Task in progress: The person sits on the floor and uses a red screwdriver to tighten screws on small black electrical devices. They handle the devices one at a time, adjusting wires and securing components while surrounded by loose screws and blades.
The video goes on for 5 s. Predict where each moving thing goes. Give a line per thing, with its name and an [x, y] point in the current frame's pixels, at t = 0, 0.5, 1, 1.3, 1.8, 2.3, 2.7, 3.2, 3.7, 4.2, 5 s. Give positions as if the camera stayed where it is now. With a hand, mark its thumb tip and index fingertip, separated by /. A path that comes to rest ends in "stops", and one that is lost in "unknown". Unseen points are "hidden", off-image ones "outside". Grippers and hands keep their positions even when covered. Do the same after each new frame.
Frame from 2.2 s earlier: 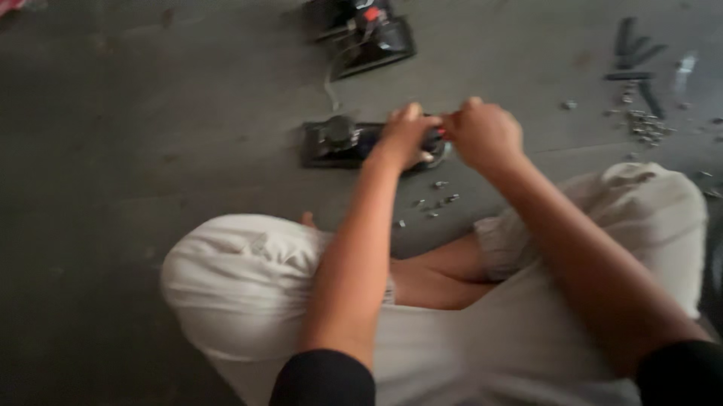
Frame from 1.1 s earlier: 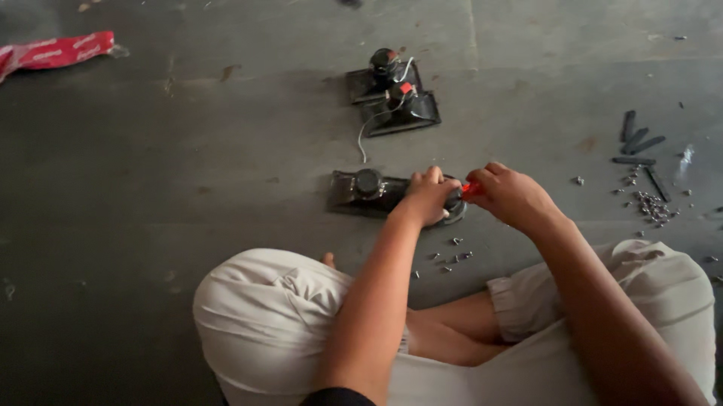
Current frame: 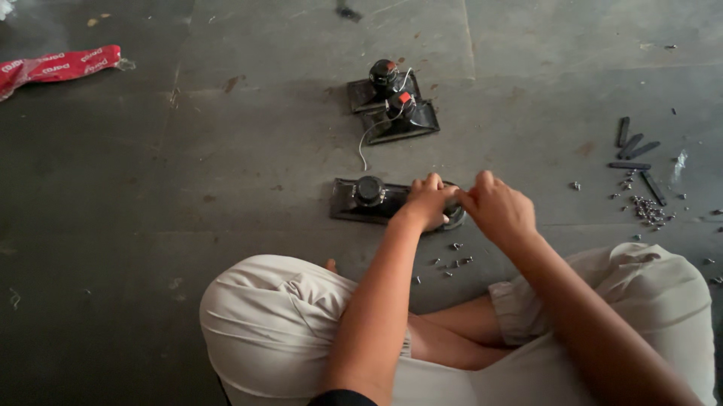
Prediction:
red stubby screwdriver: [475, 194] [477, 193] [472, 194] [469, 193] [468, 196] [472, 189] [482, 190] [478, 194] [503, 209] stops
left hand: [445, 221]/[459, 192] [443, 224]/[458, 193] [445, 224]/[457, 193] [446, 224]/[458, 192] [446, 223]/[456, 195] [448, 222]/[459, 189] [443, 223]/[456, 192] [445, 223]/[458, 191] [428, 193]/[436, 152] [432, 219]/[440, 179] [440, 232]/[441, 190]
right hand: [459, 191]/[483, 191] [479, 199]/[484, 179] [465, 199]/[482, 173] [467, 202]/[474, 182] [456, 194]/[477, 179] [459, 192]/[481, 190] [470, 195]/[479, 178] [470, 195]/[495, 189] [496, 199]/[515, 202] [499, 193]/[507, 192] [496, 232]/[508, 199]

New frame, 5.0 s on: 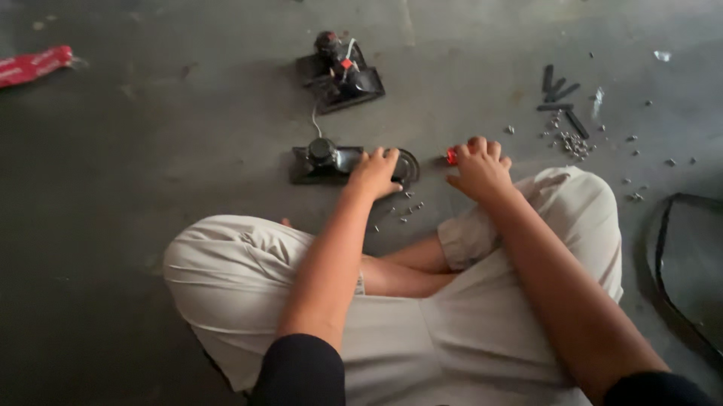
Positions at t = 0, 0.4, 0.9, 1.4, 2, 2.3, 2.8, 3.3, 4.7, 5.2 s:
round black speaker: [402, 168] [402, 171] [404, 177] [411, 162] [385, 149] [321, 156] [303, 156] hidden [310, 158] [310, 158]
plain black rectangular speaker: [324, 161] [324, 161] [324, 161] [324, 161] [330, 164] [261, 178] [251, 177] stops
black rectangular speaker with red tab and long white wire: [348, 86] [348, 86] [348, 86] [348, 86] [348, 86] [348, 86] [348, 86] [348, 86] [394, 147] [400, 146]
left hand: [398, 189]/[395, 150] [394, 188]/[399, 155] [400, 198]/[402, 162] [415, 184]/[406, 148] [336, 164]/[329, 117] [305, 161]/[285, 132] [351, 135]/[349, 126] [342, 163]/[327, 140] [395, 158]/[386, 113] [402, 153]/[399, 119]
right hand: [447, 182]/[455, 151] [455, 169]/[452, 146] [445, 169]/[448, 138] [417, 174]/[426, 145] [389, 146]/[402, 134] [338, 173]/[346, 159] [446, 168]/[457, 135] [451, 152]/[455, 146] [412, 203]/[412, 195] [415, 136]/[418, 127]

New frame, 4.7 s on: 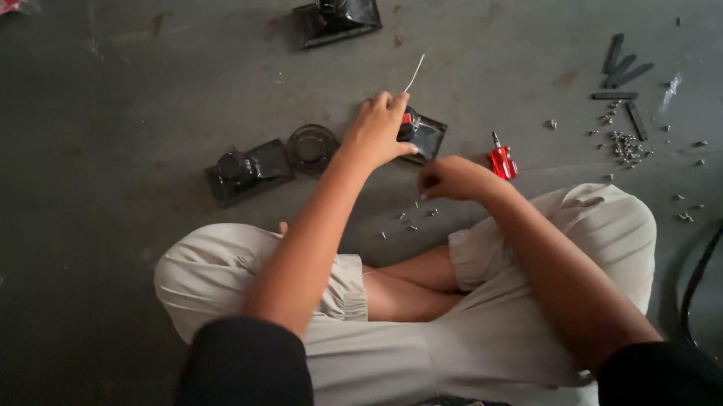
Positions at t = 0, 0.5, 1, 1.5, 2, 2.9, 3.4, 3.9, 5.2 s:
red stubby screwdriver: [502, 161] [502, 161] [502, 161] [502, 161] [502, 161] [502, 161] [501, 162] [459, 115] [439, 106]
black rectangular speaker with red tab and long white wire: [410, 133] [417, 131] [421, 130] stops
left hand: [410, 149]/[403, 93] [418, 143]/[418, 101] [423, 143]/[421, 103] [419, 126]/[420, 108] [416, 119]/[424, 108] [420, 117]/[425, 107] [424, 134]/[423, 107] stops
right hand: [425, 196]/[425, 186] [435, 122]/[440, 111] [438, 119]/[442, 97] [443, 121]/[443, 107] [442, 123]/[442, 116] [442, 128]/[442, 119] [500, 163]/[522, 144] [457, 128]/[467, 94] [443, 118]/[451, 83]

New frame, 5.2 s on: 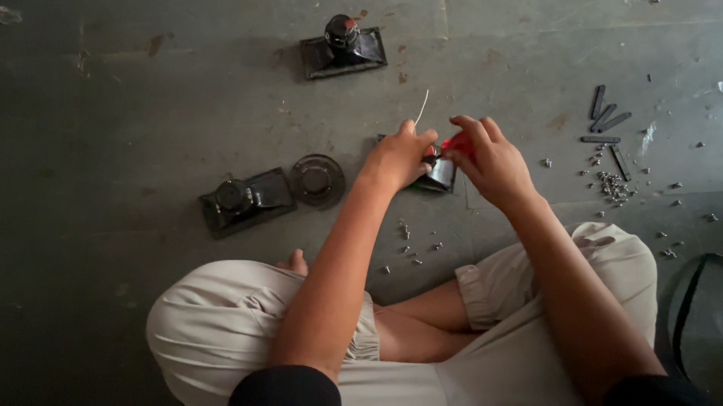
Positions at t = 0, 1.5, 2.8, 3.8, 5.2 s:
red stubby screwdriver: [458, 144] [452, 154] [451, 162] [459, 142] hidden
left hand: [424, 169]/[428, 143] [434, 179]/[433, 152] [433, 180]/[438, 146] [432, 180]/[433, 150] [480, 161]/[465, 135]
right hand: [451, 154]/[458, 121] [459, 141]/[470, 130] [444, 173]/[449, 137] [454, 150]/[466, 115] [446, 155]/[466, 120]

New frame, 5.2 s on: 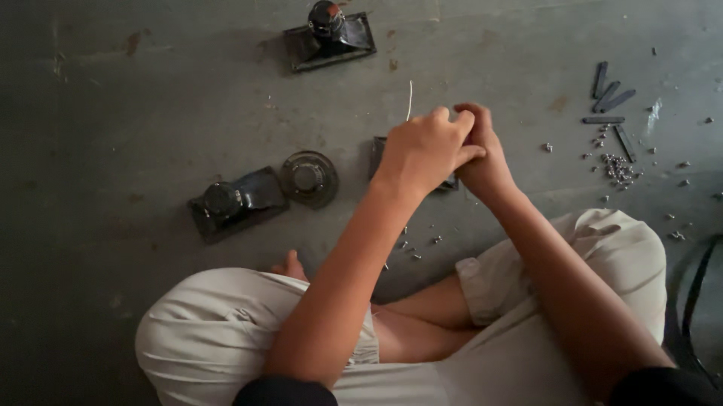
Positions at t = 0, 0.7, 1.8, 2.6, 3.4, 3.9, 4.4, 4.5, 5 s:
red stubby screwdriver: hidden hidden hidden [460, 132] [467, 158] [472, 156] [468, 171] [462, 169] [469, 171]
black rectangular speaker with red tab and long white wire: [413, 165] [413, 165] [413, 165] [432, 177] stops
left hand: [477, 150]/[461, 123] [451, 136]/[459, 127] [463, 149]/[452, 134] [424, 196]/[417, 157] [427, 197]/[415, 153] [428, 198]/[412, 155] [431, 196]/[420, 152] [431, 196]/[423, 157] [436, 193]/[430, 167]
right hand: [442, 144]/[461, 107] [447, 158]/[448, 128] [443, 159]/[451, 135] [439, 150]/[466, 103] [458, 172]/[471, 140] [459, 165]/[474, 132] [483, 175]/[459, 166] [491, 168]/[462, 166] [481, 181]/[464, 165]

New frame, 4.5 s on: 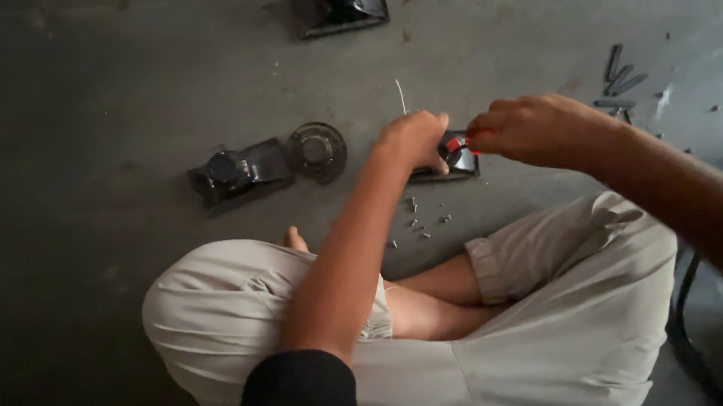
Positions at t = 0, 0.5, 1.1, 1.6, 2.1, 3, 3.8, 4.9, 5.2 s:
red stubby screwdriver: [476, 147] [480, 150] [460, 140] [462, 141] [463, 143] [452, 143] [474, 136] [472, 135] [472, 128]
left hand: [440, 174]/[433, 134] [444, 172]/[439, 146] [439, 174]/[430, 144] [439, 176]/[429, 145] [437, 173]/[427, 143] [441, 173]/[438, 148] [441, 173]/[432, 142] [445, 173]/[441, 143] [442, 173]/[440, 146]
right hand: [505, 146]/[476, 143] [492, 160]/[475, 144] [468, 151]/[482, 136] [467, 151]/[477, 135] [478, 155]/[479, 134] [464, 140]/[475, 132] [490, 143]/[490, 115] [470, 150]/[489, 131] [462, 148]/[485, 129]

